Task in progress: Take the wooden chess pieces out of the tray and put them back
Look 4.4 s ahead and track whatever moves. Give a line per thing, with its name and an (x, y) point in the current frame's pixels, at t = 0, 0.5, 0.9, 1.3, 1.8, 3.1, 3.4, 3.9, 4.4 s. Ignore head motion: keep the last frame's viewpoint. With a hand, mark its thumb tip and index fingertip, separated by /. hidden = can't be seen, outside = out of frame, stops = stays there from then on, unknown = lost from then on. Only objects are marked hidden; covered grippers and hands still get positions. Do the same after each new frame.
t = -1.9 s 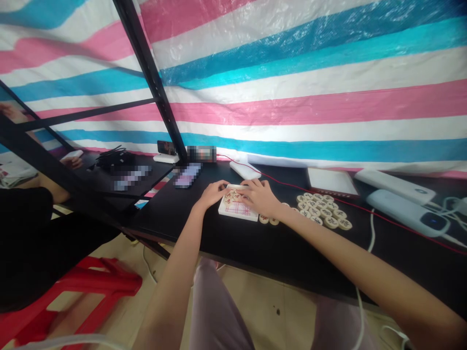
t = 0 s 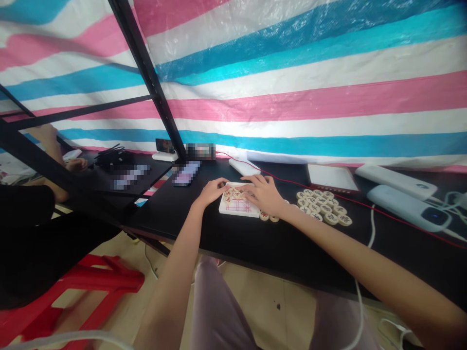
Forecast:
round wooden chess piece, red character: (264, 216) (264, 216) (264, 216) (264, 216) (266, 215) (238, 200) stops
round wooden chess piece, red character: (274, 218) (274, 218) (274, 218) (274, 218) (274, 218) (274, 218) (274, 218) (277, 225) (247, 201)
right hand: (245, 194)/(241, 190) (250, 195)/(248, 196) (251, 194)/(248, 195) (254, 195)/(251, 195) (268, 216)/(266, 211) (238, 201)/(240, 201) (250, 197)/(248, 196) (279, 225)/(274, 225) (246, 202)/(248, 196)

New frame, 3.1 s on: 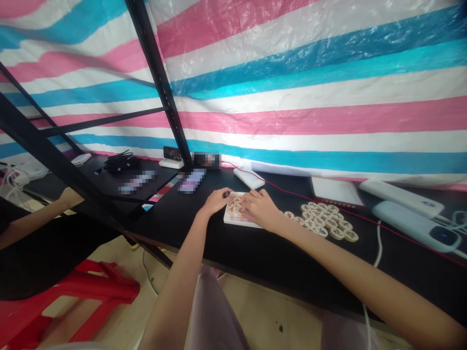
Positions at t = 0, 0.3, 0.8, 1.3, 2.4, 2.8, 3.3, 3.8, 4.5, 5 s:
round wooden chess piece, red character: (280, 230) (280, 230) (282, 237) (252, 211) stops
round wooden chess piece, red character: (288, 215) (288, 215) (288, 215) (288, 215) (288, 215) (293, 217) (285, 215) (267, 209) (266, 210) (263, 212)
right hand: (243, 211)/(244, 211) (255, 207)/(253, 207) (284, 238)/(279, 237) (251, 213)/(253, 207) (275, 213)/(275, 212) (285, 221)/(282, 213) (275, 215)/(277, 211) (261, 213)/(262, 208) (263, 210)/(264, 216) (261, 215)/(264, 219)

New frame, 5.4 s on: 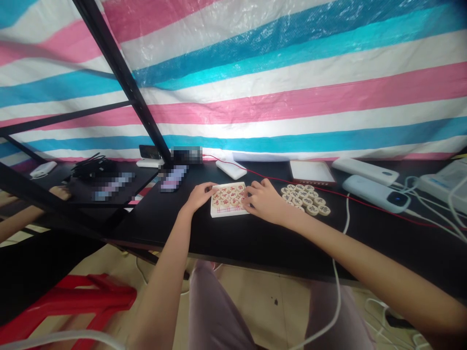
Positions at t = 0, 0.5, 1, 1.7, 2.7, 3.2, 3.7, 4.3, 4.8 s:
round wooden chess piece, red character: hidden hidden (270, 204) (228, 204) (214, 209) stops
round wooden chess piece, red character: hidden hidden hidden (272, 201) (272, 201) (245, 194) (224, 206) stops
right hand: (244, 203)/(247, 206) (255, 197)/(253, 197) (273, 212)/(269, 207) (232, 208)/(230, 204) (257, 198)/(256, 196) (244, 200)/(243, 196) (227, 208)/(226, 204) (231, 209)/(226, 209) (218, 217)/(215, 210)

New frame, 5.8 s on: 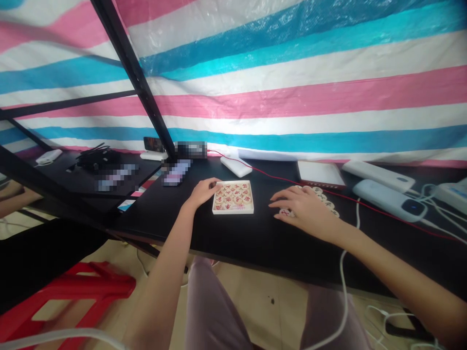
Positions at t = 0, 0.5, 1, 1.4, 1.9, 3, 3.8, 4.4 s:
round wooden chess piece, red character: (284, 213) (284, 215) (240, 203) stops
round wooden chess piece, red character: (285, 204) (285, 204) (285, 204) (285, 204) (285, 204) hidden (250, 202) (246, 206)
right hand: (274, 213)/(270, 210) (289, 219)/(277, 214) (242, 203)/(245, 201) (241, 206)/(240, 209) (245, 206)/(243, 209) (258, 202)/(253, 197) (250, 202)/(251, 198) (249, 206)/(249, 209)

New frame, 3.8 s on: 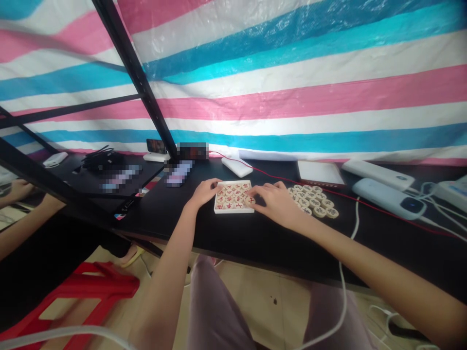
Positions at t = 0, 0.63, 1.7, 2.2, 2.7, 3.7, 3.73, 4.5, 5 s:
round wooden chess piece, red character: (250, 201) (248, 204) (277, 199) stops
round wooden chess piece, black character: hidden hidden (295, 214) (295, 214) (295, 214) (246, 181) stops
left hand: (222, 186)/(223, 185) (222, 186)/(224, 185) (221, 183)/(225, 182) (233, 178)/(236, 177) (237, 175)/(240, 178) (244, 173)/(243, 185) (244, 172)/(242, 185) (248, 177)/(247, 183) (248, 178)/(247, 184)
right hand: (251, 202)/(251, 197) (250, 205)/(250, 208) unknown

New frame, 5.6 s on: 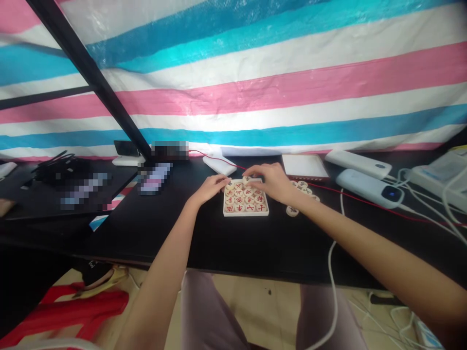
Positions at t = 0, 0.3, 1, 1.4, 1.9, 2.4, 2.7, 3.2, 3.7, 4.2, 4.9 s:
round wooden chess piece, black character: (247, 180) (239, 183) stops
round wooden chess piece, black character: hidden hidden hidden hidden hidden (276, 189) (275, 189) (262, 179) (247, 183) stops
right hand: (249, 181)/(247, 177) (239, 184)/(240, 182) (239, 185)/(240, 184) (239, 184)/(241, 184) (256, 176)/(257, 175) (277, 186)/(275, 188) (279, 188)/(272, 189) (262, 179)/(260, 176) (247, 184)/(250, 182) stops

